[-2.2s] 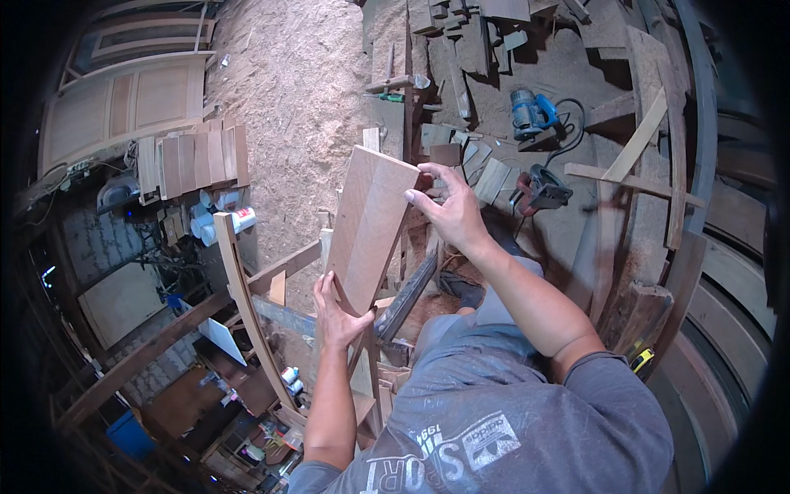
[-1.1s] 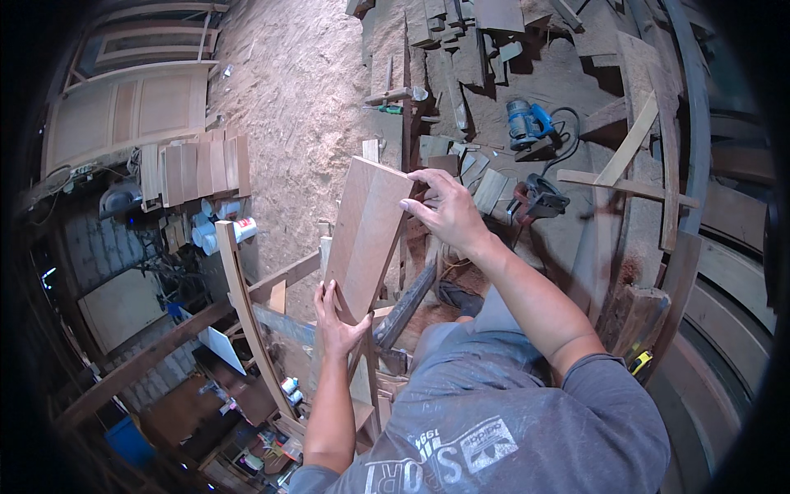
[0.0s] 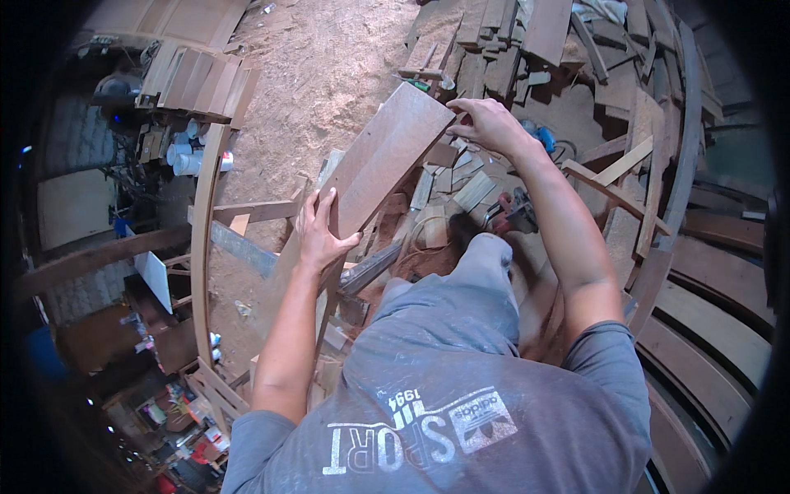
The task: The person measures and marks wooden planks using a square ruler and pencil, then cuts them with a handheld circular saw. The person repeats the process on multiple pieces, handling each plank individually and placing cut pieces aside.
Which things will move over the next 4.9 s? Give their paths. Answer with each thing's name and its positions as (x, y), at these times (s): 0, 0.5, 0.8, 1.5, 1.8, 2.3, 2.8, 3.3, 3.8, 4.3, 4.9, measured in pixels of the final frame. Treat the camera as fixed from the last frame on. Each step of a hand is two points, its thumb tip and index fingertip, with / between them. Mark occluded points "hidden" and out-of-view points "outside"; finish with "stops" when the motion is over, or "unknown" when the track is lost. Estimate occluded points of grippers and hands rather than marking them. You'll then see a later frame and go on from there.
stacked brown wooden planks: (346, 204) (330, 226) (327, 234) (329, 233) (329, 232) (329, 233) (330, 232) (325, 233) stops
left hand: (356, 237)/(332, 188) (309, 308)/(285, 250) (307, 312)/(287, 262) (310, 309)/(287, 261) (312, 309)/(288, 261) (312, 309)/(283, 260) (309, 307)/(283, 255) (305, 305)/(281, 251) (303, 305)/(281, 250) (304, 305)/(281, 259) (302, 304)/(282, 264)
right hand: (450, 132)/(452, 107) (456, 123)/(446, 102) (464, 118)/(452, 99) (464, 115)/(454, 95) (462, 118)/(454, 95) (464, 118)/(452, 94) (464, 120)/(460, 102) (467, 120)/(464, 107) (464, 121)/(469, 108) (468, 122)/(468, 104) (472, 118)/(468, 101)

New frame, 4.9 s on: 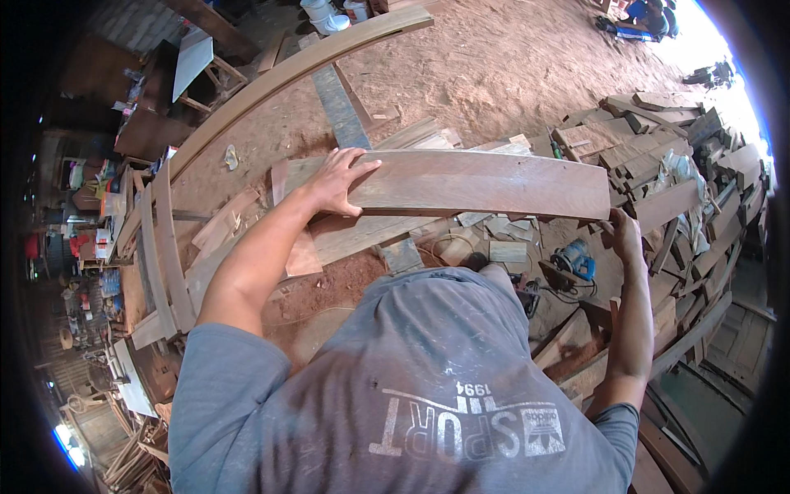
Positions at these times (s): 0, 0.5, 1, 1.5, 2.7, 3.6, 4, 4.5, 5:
stacked brown wooden planks: (442, 180) (452, 180) (488, 181) (508, 185) (516, 182) (511, 184) (487, 180) (442, 182) (441, 182)
left hand: (355, 211)/(379, 163) (353, 212)/(377, 163) (446, 219)/(478, 164) (482, 211)/(521, 168) (487, 208)/(520, 167) (490, 210)/(521, 168) (460, 205)/(489, 150) (346, 211)/(388, 162) (352, 212)/(388, 162)

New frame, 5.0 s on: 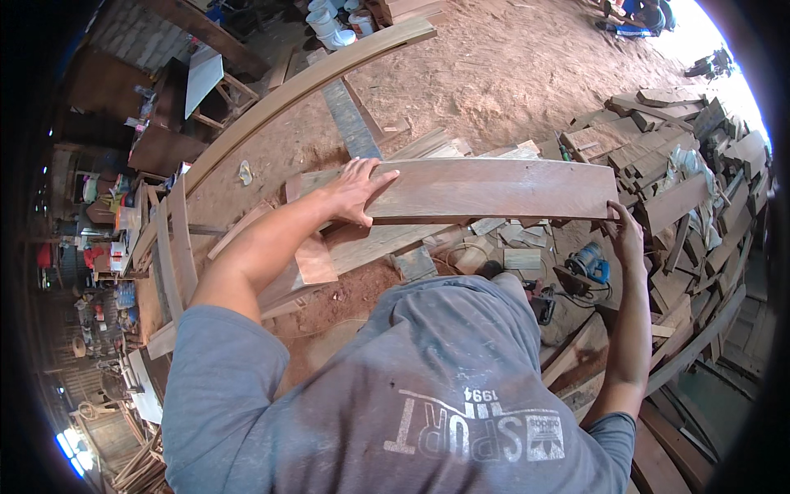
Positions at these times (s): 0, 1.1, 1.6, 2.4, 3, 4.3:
stacked brown wooden planks: (452, 189) (518, 180) (522, 171) (490, 180) stops
metal try square with black handle: hidden (565, 433) (565, 433) (546, 432) (578, 305) (596, 218)
dark pencil: hidden (519, 452) (519, 452) (507, 436) (564, 351) (592, 256)
left hand: (366, 222)/(399, 173) (516, 213)/(555, 173) (534, 193)/(565, 159) (546, 290)/(564, 268) (547, 297)/(566, 290) (573, 205)/(578, 198)
right hand: (607, 224)/(611, 201) (557, 284)/(565, 278) (560, 420)/(562, 420) (502, 436)/(515, 440) (571, 336)/(555, 326) (598, 244)/(594, 233)

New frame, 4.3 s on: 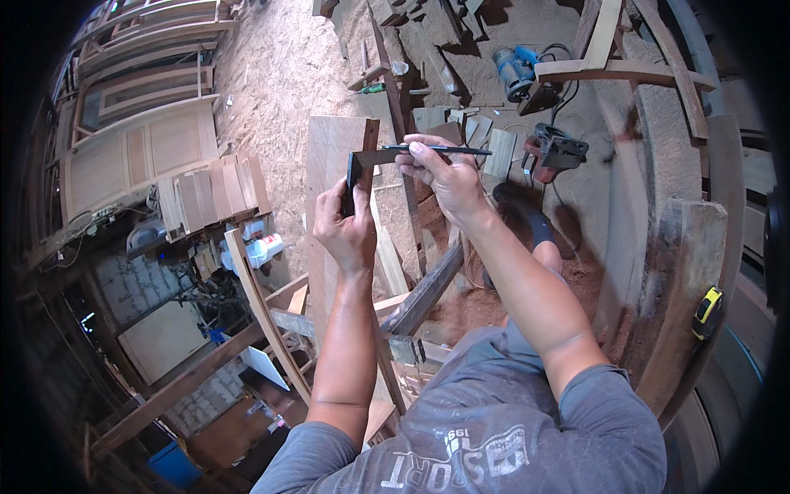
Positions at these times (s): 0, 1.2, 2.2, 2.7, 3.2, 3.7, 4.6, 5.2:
stacked brown wooden planks: (338, 253) (338, 253) (338, 253) (350, 295) (383, 242) (383, 245) (365, 271) (372, 253)
metal try square with black handle: (368, 159) (364, 159) (418, 291) (293, 222) (347, 29) (384, 52) hidden hidden
dark pencil: (442, 149) (416, 149) (469, 315) (378, 246) hidden hidden hidden hidden
left hand: (356, 187)/(348, 177) (356, 187)/(350, 177) (430, 351)/(411, 329) (415, 375)/(416, 359) (380, 346)/(386, 338) (375, 301)/(391, 283) (382, 323)/(390, 312) (375, 326)/(391, 313)
right hand: (417, 145)/(407, 141) (384, 149)/(385, 142) (414, 308)/(416, 286) (346, 241)/(351, 228) (363, 73)/(384, 44) (364, 54)/(384, 61) (335, 99)/(361, 97) (358, 68)/(374, 67)

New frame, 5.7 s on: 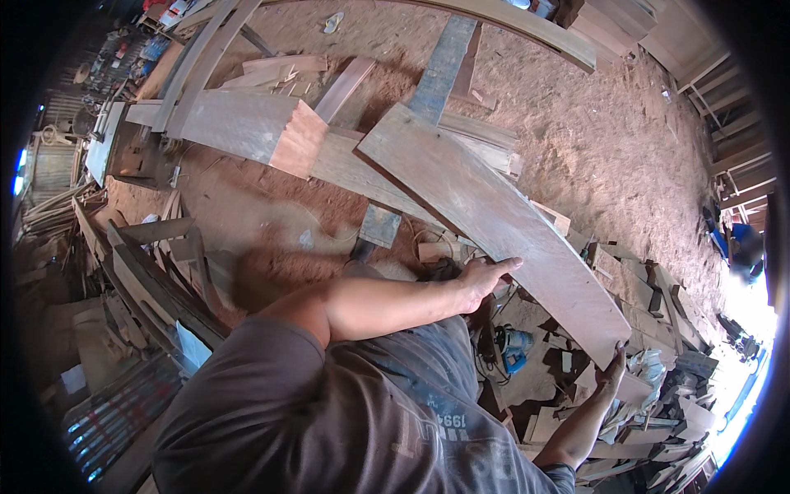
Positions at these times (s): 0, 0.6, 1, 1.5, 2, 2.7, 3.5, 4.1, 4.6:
stacked brown wooden planks: (500, 220) (481, 230) (478, 224) (450, 213) stops
metal try square with black handle: hidden hidden (674, 342) (501, 327) (442, 267) (444, 258) (463, 247) (463, 219) (462, 220)
dark pencil: hidden hidden hidden (504, 317) (482, 274) (489, 251) (535, 283) (512, 262) (514, 266)
left hand: (520, 261)/(514, 263) (500, 260)/(495, 258) (515, 271)/(511, 272) (455, 351)/(461, 332) (474, 315)/(473, 289) (490, 275)/(462, 261) (457, 307)/(456, 302) (469, 254)/(469, 256) (472, 253)/(475, 262)
right hand: (622, 342)/(614, 333) (635, 302)/(628, 295) (664, 327)/(671, 324) (483, 323)/(474, 312) (465, 283)/(464, 262) (473, 264)/(463, 248) (516, 303)/(510, 292) (505, 281)/(485, 266) (505, 282)/(487, 270)

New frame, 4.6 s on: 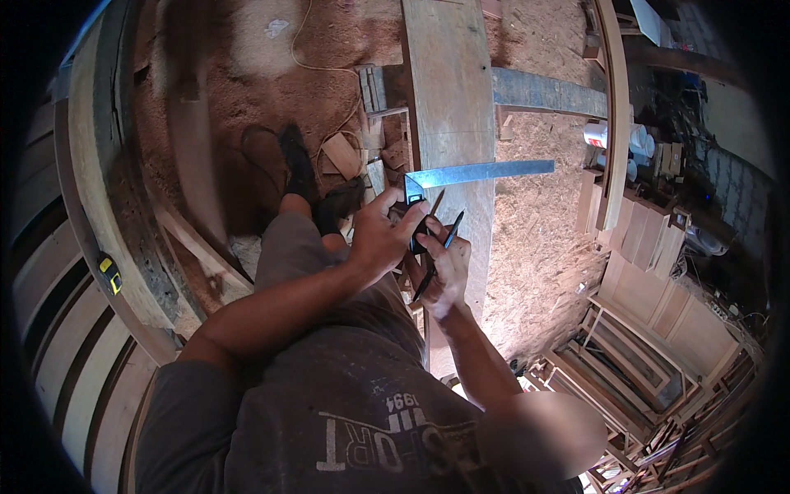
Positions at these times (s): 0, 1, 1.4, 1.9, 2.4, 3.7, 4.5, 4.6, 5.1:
stacked brown wooden planks: (454, 161) (454, 161) (454, 161) (454, 161) (462, 153) (470, 152) stops
metal try square with black handle: (451, 175) (436, 176) (443, 174) (364, 204) (416, 175) (412, 169) stops
dark pencil: (438, 256) (474, 164) (539, 179) (495, 234) (474, 232) (424, 107) (407, 110) (407, 110) (407, 150)
left hand: (425, 206)/(413, 214) (428, 205)/(417, 212) (426, 204)/(418, 208) (409, 276)/(374, 233) (451, 245)/(435, 188) (458, 229)/(436, 183) stops
right hand: (410, 256)/(420, 234) (450, 158)/(437, 165) (513, 163)/(497, 162) (476, 245)/(465, 220) (449, 220)/(461, 196) (401, 139)/(417, 135) (394, 144)/(415, 134) (395, 146)/(416, 136) (411, 160)/(425, 152)

